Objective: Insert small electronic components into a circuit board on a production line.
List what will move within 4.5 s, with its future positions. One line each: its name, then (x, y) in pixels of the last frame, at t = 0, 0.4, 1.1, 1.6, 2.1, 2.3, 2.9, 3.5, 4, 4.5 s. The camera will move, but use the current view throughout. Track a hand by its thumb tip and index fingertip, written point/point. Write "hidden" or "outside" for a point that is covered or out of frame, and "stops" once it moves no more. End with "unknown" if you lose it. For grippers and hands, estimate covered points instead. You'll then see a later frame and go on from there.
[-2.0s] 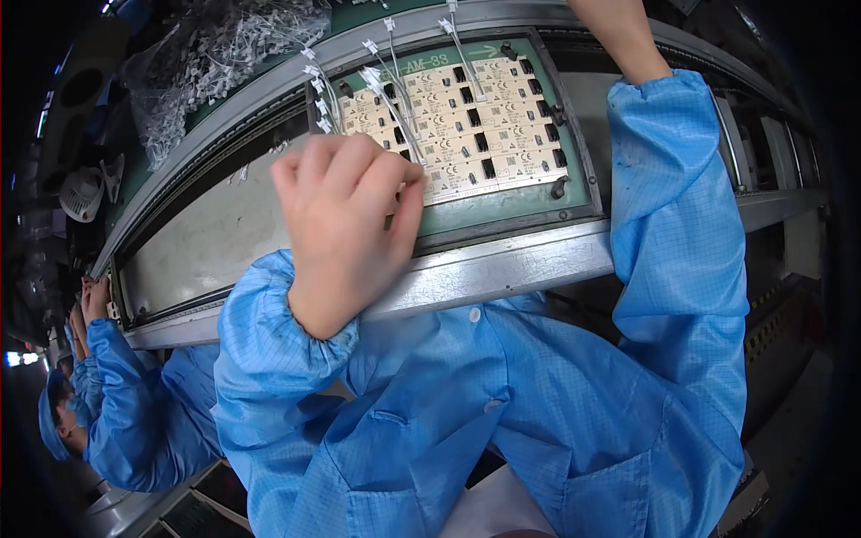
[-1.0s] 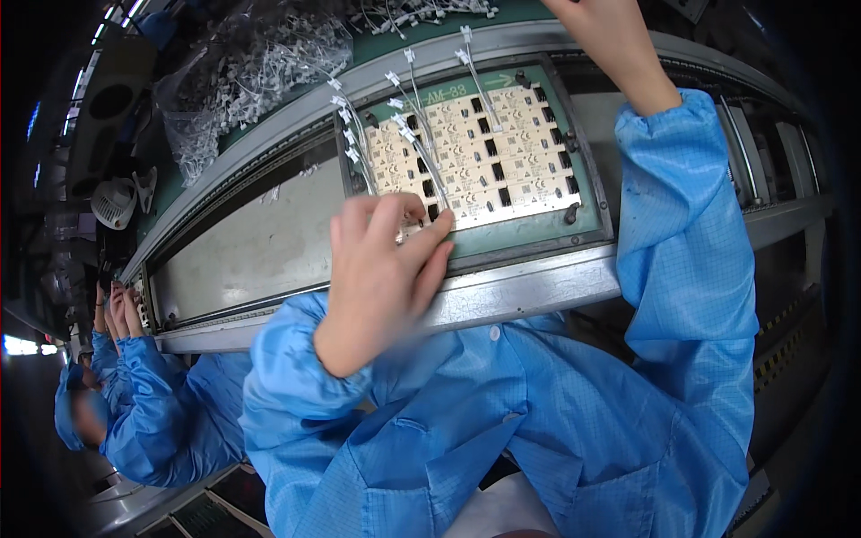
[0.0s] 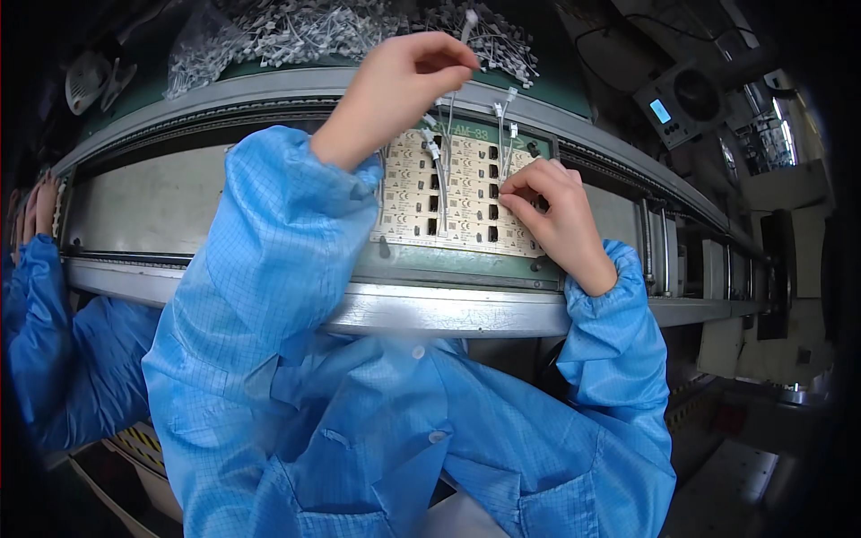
short wire with white connector: (510, 156) (505, 159) (516, 135) hidden hidden hidden hidden hidden hidden hidden
short wire with white connector: (467, 32) (498, 99) (506, 125) (537, 108) (508, 165) (510, 168) (510, 164) (511, 162) hidden hidden
left hand: (465, 74)/(471, 64) (498, 90)/(497, 79) (504, 169)/(514, 161) (516, 164)/(522, 157) (495, 211)/(495, 211) (493, 210)/(492, 211) (492, 210)/(491, 210) (484, 219)/(491, 217) (492, 170)/(497, 164) (479, 150)/(484, 150)
right hand: (508, 202)/(514, 195) (515, 199)/(520, 196) (527, 77)/(529, 60) (534, 70)/(532, 68) (575, 56)/(577, 48) (574, 59)/(575, 54) (569, 53)/(565, 50) (566, 68)/(560, 54) (529, 227)/(531, 222) (526, 238)/(526, 234)

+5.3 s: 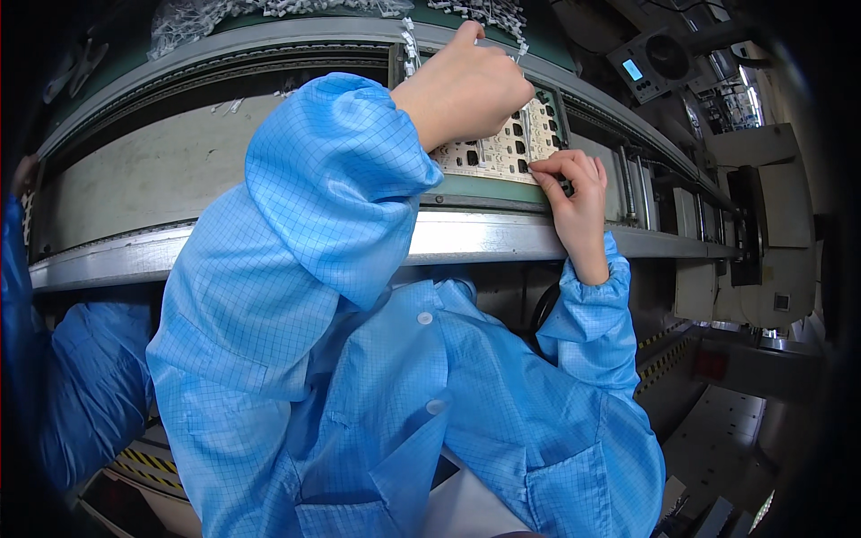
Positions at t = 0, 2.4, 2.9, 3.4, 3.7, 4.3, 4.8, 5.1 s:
short wire with white connector: (526, 132) (441, 119) stops
left hand: (495, 96)/(498, 100) (419, 44)/(433, 33) (419, 52)/(423, 57) (425, 60)/(429, 55) (344, 15)/(312, 14) (360, 31)/(342, 27) (371, 45)/(366, 38) (401, 53)/(402, 47)
right hand: (538, 173)/(536, 171) (455, 52)/(461, 46) (467, 70)/(461, 71) (471, 64)/(458, 63) (472, 64)/(459, 56) (473, 61)/(463, 56) (486, 42)/(475, 41) (484, 42)/(473, 40)

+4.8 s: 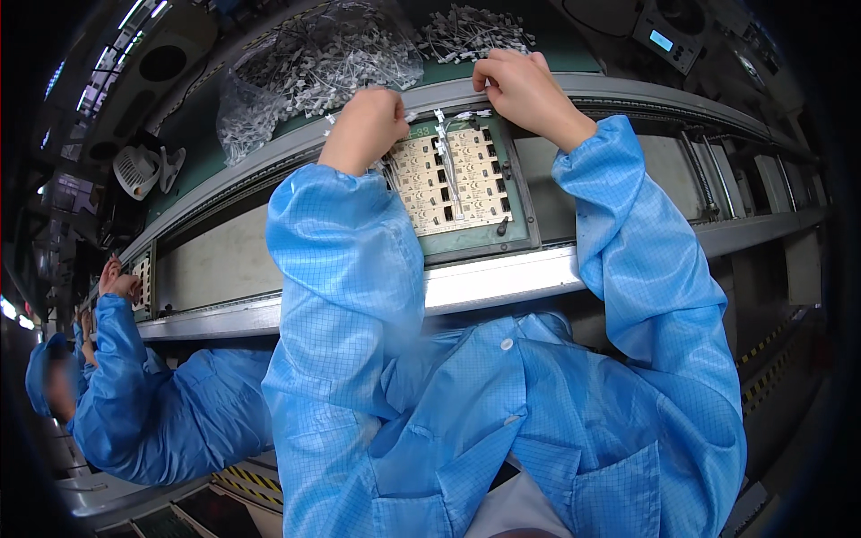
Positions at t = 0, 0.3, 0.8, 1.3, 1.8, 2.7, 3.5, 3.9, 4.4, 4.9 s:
left hand: (399, 122)/(394, 117) (424, 122)/(424, 116) (410, 125)/(419, 120) (335, 122)/(312, 125) (340, 130)/(335, 123) (364, 136)/(371, 130) (340, 141)/(370, 129) (337, 183)/(347, 174) (342, 179)/(351, 169) (348, 181)/(355, 175)
right hand: (493, 83)/(483, 86) (490, 84)/(481, 86) (488, 83)/(480, 86) (489, 86)/(478, 88) (483, 85)/(474, 88) (468, 97)/(460, 98) (459, 110)/(449, 107) (423, 169)/(409, 161) (426, 154)/(410, 153) (436, 177)/(418, 177)

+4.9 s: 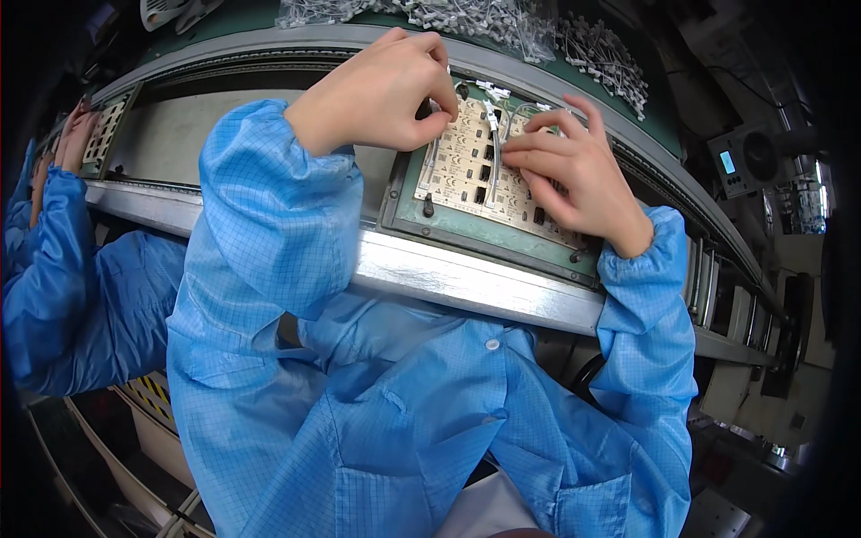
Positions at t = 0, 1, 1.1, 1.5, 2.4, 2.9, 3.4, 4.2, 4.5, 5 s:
green carrier tray with beige circuit board: (500, 172) (500, 172) (500, 172) (500, 172) (500, 172) (500, 172) (522, 140) (639, 204) (710, 260) (728, 288)
left hand: (436, 116)/(442, 112) (441, 130)/(440, 127) (441, 129)/(434, 127) (444, 130)/(445, 125) (459, 130)/(474, 119) (454, 124)/(471, 111) (419, 50)/(427, 45) (415, 43)/(412, 39) (406, 51)/(405, 45) (459, 295)/(478, 286)
right hand: (531, 168)/(510, 156) (606, 162)/(586, 150) (610, 166)/(593, 154) (591, 164)/(576, 154) (582, 218)/(563, 207) (585, 240)/(567, 231) (431, 193)/(412, 174) (534, 220)/(568, 220) (673, 279)/(682, 281) (701, 279)/(726, 251)

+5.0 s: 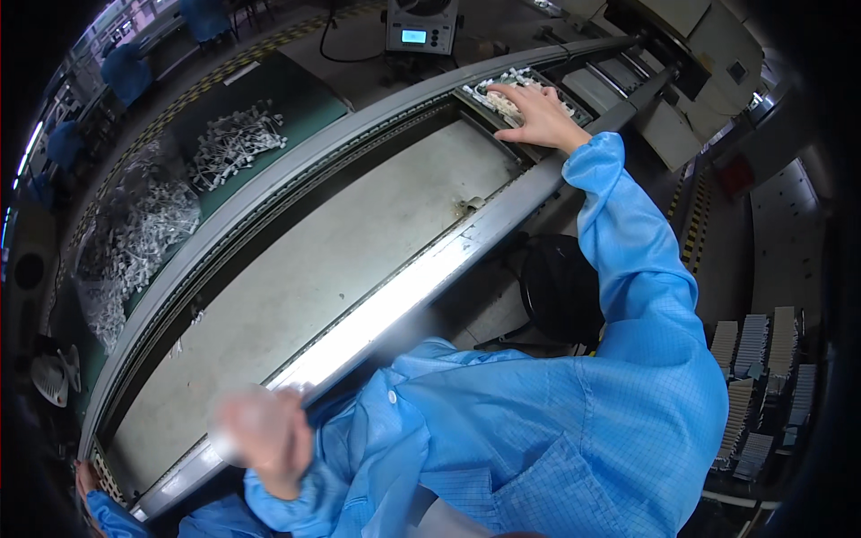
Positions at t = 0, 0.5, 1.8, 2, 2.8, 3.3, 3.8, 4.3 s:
green carrier tray with beige circuit board: (525, 105) (549, 84) (600, 66) stops
short wire with white connector: hidden hidden hidden hidden (237, 105) (202, 255) (212, 244) (218, 245)
left hand: (292, 414)/(289, 401) (376, 388)/(371, 375) (430, 338)/(412, 328) (419, 331)/(416, 321) (323, 386)/(302, 360) (240, 262)/(223, 243) (216, 246)/(210, 249) (224, 246)/(217, 252)
right hand: (501, 132)/(488, 87) (544, 113)/(545, 64) (576, 52)/(579, 44) (502, 57)/(500, 52) (263, 109)/(262, 107) (225, 250)/(217, 228) (292, 141)/(284, 138) (292, 144)/(283, 139)

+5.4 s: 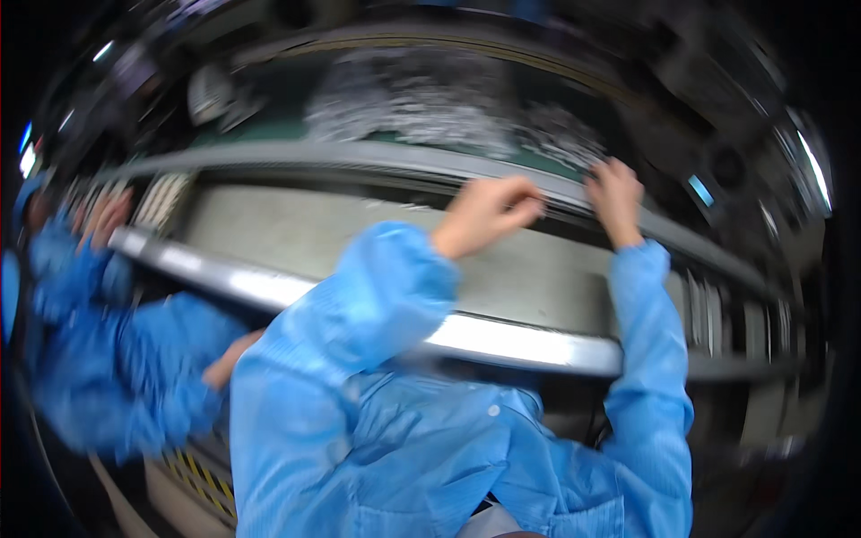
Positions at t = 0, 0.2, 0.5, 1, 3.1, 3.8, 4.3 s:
short wire with white connector: (541, 204) (561, 203) (552, 179) (432, 150) (253, 218) (481, 194) (501, 203)
short wire with white connector: hidden hidden hidden (608, 149) (592, 164) (573, 222) (571, 217)
left hand: (536, 208)/(537, 200) (567, 215)/(555, 205) (558, 197)/(546, 186) (439, 154)/(430, 144) (254, 219)/(252, 216) (478, 196)/(476, 187) (500, 207)/(496, 199)
right hand: (592, 179)/(596, 170) (614, 177)/(616, 173) (625, 160)/(626, 164) (643, 155)/(635, 149) (607, 164)/(602, 153) (597, 231)/(597, 227) (588, 232)/(586, 226)

